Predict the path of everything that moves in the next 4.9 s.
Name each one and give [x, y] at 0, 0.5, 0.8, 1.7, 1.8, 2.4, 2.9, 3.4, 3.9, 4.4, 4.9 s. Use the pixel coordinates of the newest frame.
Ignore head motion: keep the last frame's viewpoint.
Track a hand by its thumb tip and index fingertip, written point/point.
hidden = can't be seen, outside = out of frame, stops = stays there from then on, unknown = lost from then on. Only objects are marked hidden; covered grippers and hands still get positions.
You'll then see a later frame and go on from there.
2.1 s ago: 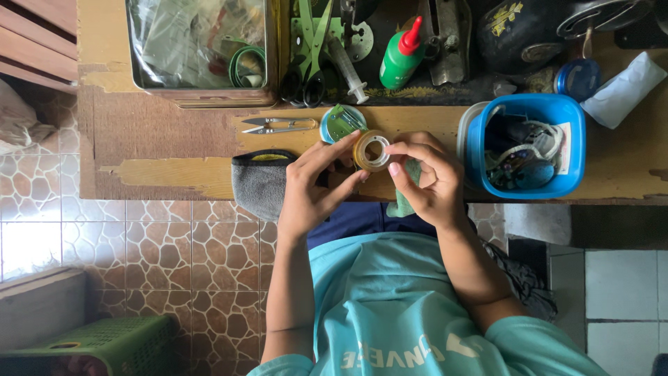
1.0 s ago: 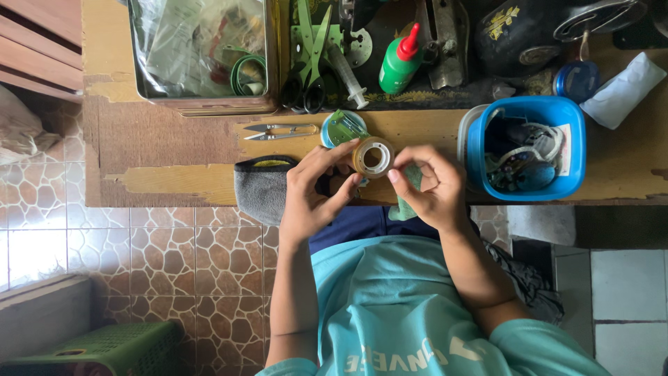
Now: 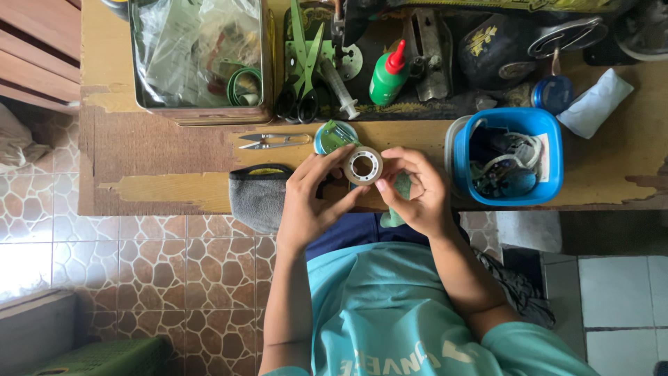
left hand: [364, 193]/[347, 144] [362, 194]/[338, 147] [364, 196]/[343, 155] [365, 198]/[344, 147] [364, 194]/[335, 155] [365, 201]/[356, 155] [358, 186]/[348, 155] [362, 192]/[350, 159] [362, 192]/[348, 160] [362, 191]/[348, 164] [365, 193]/[351, 166]
right hand: [380, 185]/[386, 157] [380, 183]/[381, 173] [379, 184]/[380, 161] [373, 192]/[371, 179] [373, 190]/[371, 178] [366, 198]/[377, 182] [382, 180]/[381, 154] [379, 177]/[386, 169] [381, 180]/[390, 158] [381, 181]/[393, 151] [387, 176]/[404, 143]

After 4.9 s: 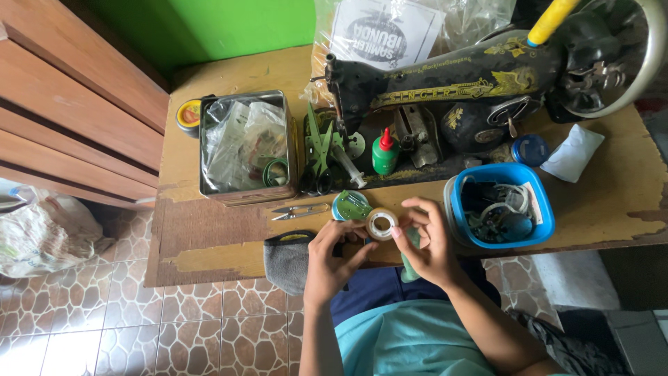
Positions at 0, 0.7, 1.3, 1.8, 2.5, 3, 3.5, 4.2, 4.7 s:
small roll of yellowish clear tape: [382, 223] [382, 224] [382, 222] [379, 225] [379, 223] [378, 225] [378, 226] [380, 226] [395, 214]
left hand: [375, 247]/[360, 224] [371, 243]/[358, 228] [370, 240]/[356, 226] [367, 241]/[359, 223] [367, 240]/[356, 230] [365, 239]/[354, 231] stops
right hand: [394, 232]/[405, 204] [396, 233]/[404, 210] [396, 233]/[405, 204] [392, 235]/[398, 211] [394, 233]/[398, 210] [393, 235]/[394, 213] [392, 234]/[393, 213] [396, 234]/[396, 212] [408, 223]/[414, 202]

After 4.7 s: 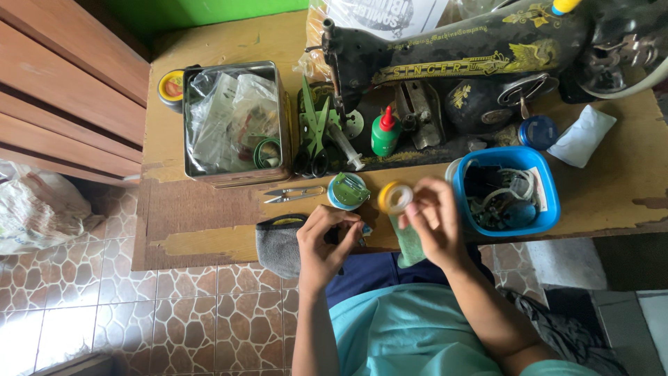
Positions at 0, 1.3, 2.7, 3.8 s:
small roll of yellowish clear tape: [396, 198] [396, 198] [389, 210] [396, 202]
right hand: [410, 208]/[416, 187] [411, 209]/[416, 189] [403, 222]/[412, 200] [411, 213]/[417, 194]

